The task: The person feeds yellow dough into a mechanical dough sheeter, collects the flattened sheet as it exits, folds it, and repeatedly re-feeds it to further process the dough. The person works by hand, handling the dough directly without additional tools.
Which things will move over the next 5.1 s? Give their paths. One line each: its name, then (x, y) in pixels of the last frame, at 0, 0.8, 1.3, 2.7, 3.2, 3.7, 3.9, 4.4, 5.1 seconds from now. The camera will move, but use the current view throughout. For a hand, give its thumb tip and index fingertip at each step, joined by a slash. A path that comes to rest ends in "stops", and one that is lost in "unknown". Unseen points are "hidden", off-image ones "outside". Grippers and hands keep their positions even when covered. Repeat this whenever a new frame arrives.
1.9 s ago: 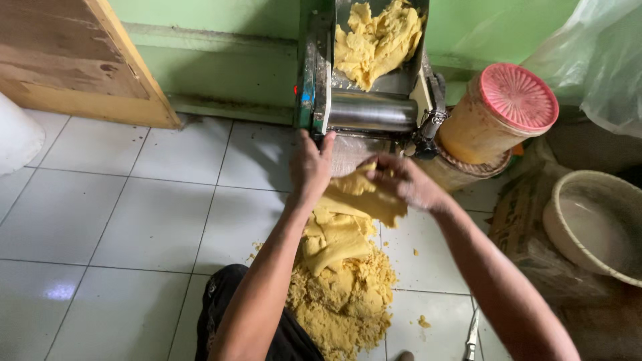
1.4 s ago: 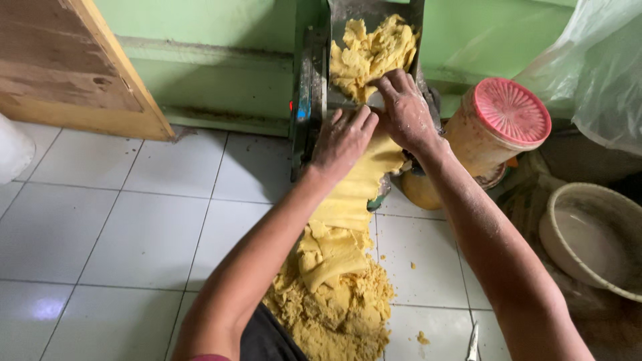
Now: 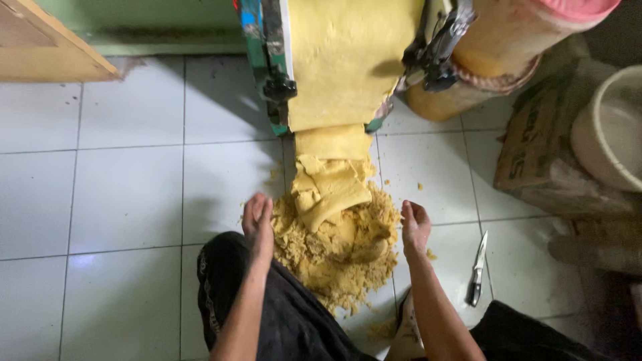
pile of crumbly yellow dough: (341, 256) (335, 258) (332, 242) (382, 248) stops
folded slab of yellow dough: (331, 189) (331, 189) (331, 189) (332, 184) (331, 187) (339, 176) (344, 193) (339, 259) (335, 247)
left hand: (265, 196)/(257, 186) (282, 214)/(273, 207) (292, 222)/(288, 217) (288, 171)/(283, 162) (300, 173)/(298, 172) (322, 158)/(306, 149) (325, 199)/(298, 179) (320, 235)/(300, 221) (270, 192)/(281, 175)
right hand: (408, 194)/(408, 194) (348, 205)/(361, 190) (348, 224)/(360, 209) (362, 156)/(366, 141) (356, 163)/(365, 148) (360, 160)/(369, 147) (371, 201)/(381, 177) (363, 239)/(383, 217) (377, 183)/(385, 169)

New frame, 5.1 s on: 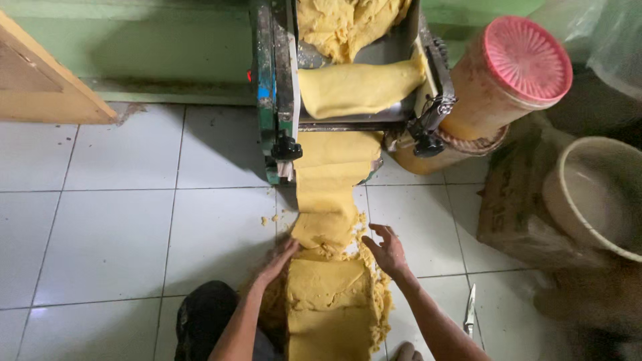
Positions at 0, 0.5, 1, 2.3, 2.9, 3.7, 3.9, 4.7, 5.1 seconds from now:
long yellow dough sheet: (333, 165) (336, 173) (330, 177) (323, 222) (328, 223) (323, 239) (345, 254) (351, 156) (348, 156)
rough lump of yellow dough: (349, 22) (349, 22) (349, 22) (349, 22) (349, 22) (349, 22) (349, 22) (349, 22) outside
black adjustment knob: (287, 150) (287, 150) (287, 150) (287, 150) (278, 140) (275, 156) (292, 158) stops
left hand: (260, 247)/(271, 230) (314, 193)/(273, 174) (307, 194)/(294, 188) (281, 200)/(288, 193) (262, 120)/(278, 129) (288, 138)/(292, 139) (332, 184)/(325, 151) (327, 40)/(333, 40) (315, 38)/(337, 3)
right hand: (365, 240)/(372, 227) (362, 191)/(370, 178) (360, 197)/(368, 195) (326, 261)/(327, 247) (330, 254)/(332, 243) (330, 240)/(328, 234) (353, 212)/(344, 203) (380, 56)/(360, 51) (364, 49)/(341, 47)

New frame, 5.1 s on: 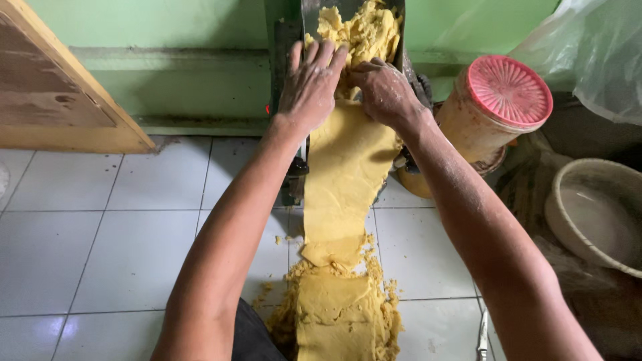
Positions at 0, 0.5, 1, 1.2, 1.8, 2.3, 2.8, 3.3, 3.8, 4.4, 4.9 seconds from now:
rough lump of yellow dough: (361, 35) (354, 49) (352, 56) (353, 54) (359, 61) (358, 52) (355, 58) (355, 60) (351, 57) (356, 64) (360, 72)
left hand: (322, 82)/(339, 57) (333, 101)/(342, 84) (333, 90)/(340, 84) (330, 95)/(343, 100) (327, 86)/(331, 78) (324, 92)/(334, 77) (327, 92)/(337, 75) (332, 102)/(335, 82) (324, 92)/(332, 94) (329, 92)/(340, 74) (342, 101)/(338, 82)
right hand: (363, 90)/(344, 89) (375, 77)/(360, 57) (375, 61)/(370, 36) (377, 78)/(361, 60) (382, 82)/(372, 82) (359, 86)/(345, 79) (377, 93)/(363, 86) (372, 73)/(371, 61) (378, 97)/(373, 95) (366, 73)/(374, 29) (367, 69)/(362, 49)

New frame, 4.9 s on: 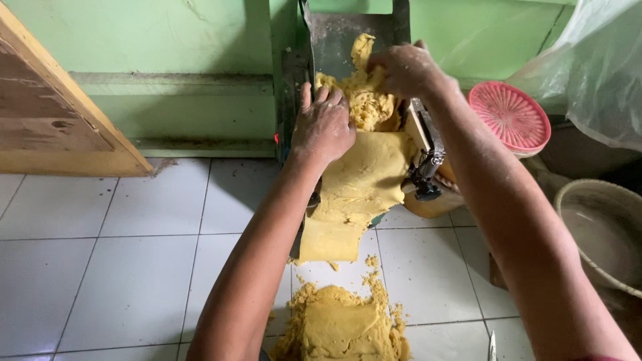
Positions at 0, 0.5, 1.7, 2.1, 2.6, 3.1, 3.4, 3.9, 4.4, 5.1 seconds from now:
long yellow dough sheet: (351, 191) (351, 191) (351, 191) (351, 191) (351, 191) (351, 191) (351, 191) (351, 191) (338, 229) (334, 225)
rough lump of yellow dough: (363, 95) (377, 115) (367, 109) (368, 113) (373, 120) (373, 140) (371, 134) (356, 138) hidden hidden
left hand: (346, 123)/(341, 104) (339, 119)/(340, 87) (332, 116)/(336, 101) (333, 120)/(346, 111) (346, 114)/(343, 104) (336, 103)/(344, 86) (335, 118)/(342, 119) (322, 116)/(328, 100) (317, 245)/(293, 230) (319, 241)/(306, 242)
right hand: (369, 91)/(363, 72) (356, 89)/(340, 78) (390, 125)/(377, 104) (385, 132)/(369, 103) (370, 106)/(358, 98) (345, 114)/(341, 114) (359, 118)/(351, 110) (361, 127)/(362, 123) (373, 271)/(378, 263) (347, 229)/(358, 224)

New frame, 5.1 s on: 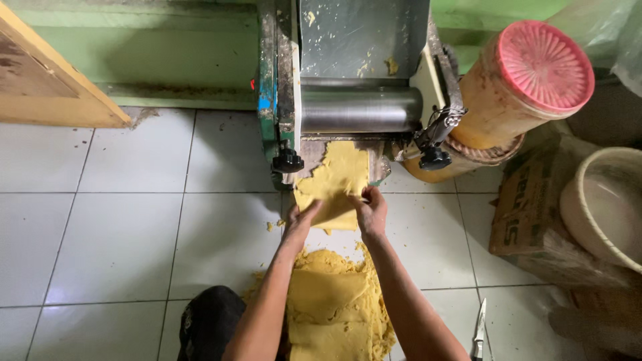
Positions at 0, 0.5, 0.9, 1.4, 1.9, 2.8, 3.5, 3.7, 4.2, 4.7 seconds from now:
long yellow dough sheet: (334, 191) (336, 230) (332, 226) (330, 226) (330, 229) (331, 227) (356, 164) (355, 159) (355, 173) (347, 156)
black adjustment knob: (288, 161) (288, 161) (301, 170) (298, 168) (293, 171) (298, 162) stops
left hand: (318, 206)/(304, 205) (309, 202)/(308, 192) (301, 145)/(284, 138) (282, 138)/(278, 130) (290, 138)/(295, 149) (339, 246)/(338, 227) (348, 57)/(352, 42) (352, 62)/(342, 69) (355, 49)/(343, 69) (268, 234)/(271, 224)
right hand: (348, 194)/(360, 189) (354, 253)/(349, 243) (344, 261)/(346, 254) (340, 261)/(340, 253) (343, 262)/(344, 255) (357, 253)/(359, 231) (379, 70)/(387, 67) (379, 75)/(398, 84) (369, 76)/(386, 83) (377, 75)/(388, 85)

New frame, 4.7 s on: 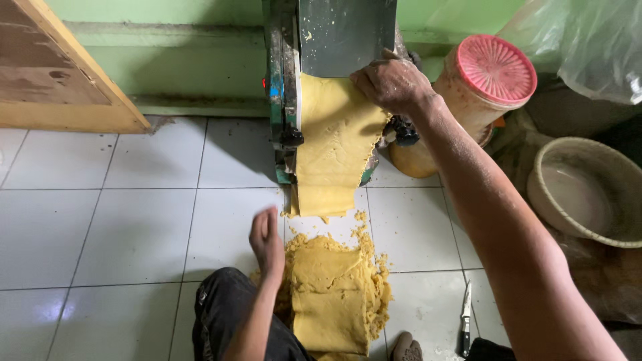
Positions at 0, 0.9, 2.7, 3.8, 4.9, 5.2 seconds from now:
long yellow dough sheet: (336, 140) (341, 145) (346, 143) (346, 143) (328, 179) (351, 182)
pile of crumbly yellow dough: (375, 291) (375, 291) (375, 291) (379, 273) (440, 206) (440, 206)
left hand: (271, 210)/(274, 205) (314, 131)/(287, 122) (291, 176)/(271, 161) (262, 247)/(271, 243) (258, 233)/(261, 227) (296, 238)/(301, 226)

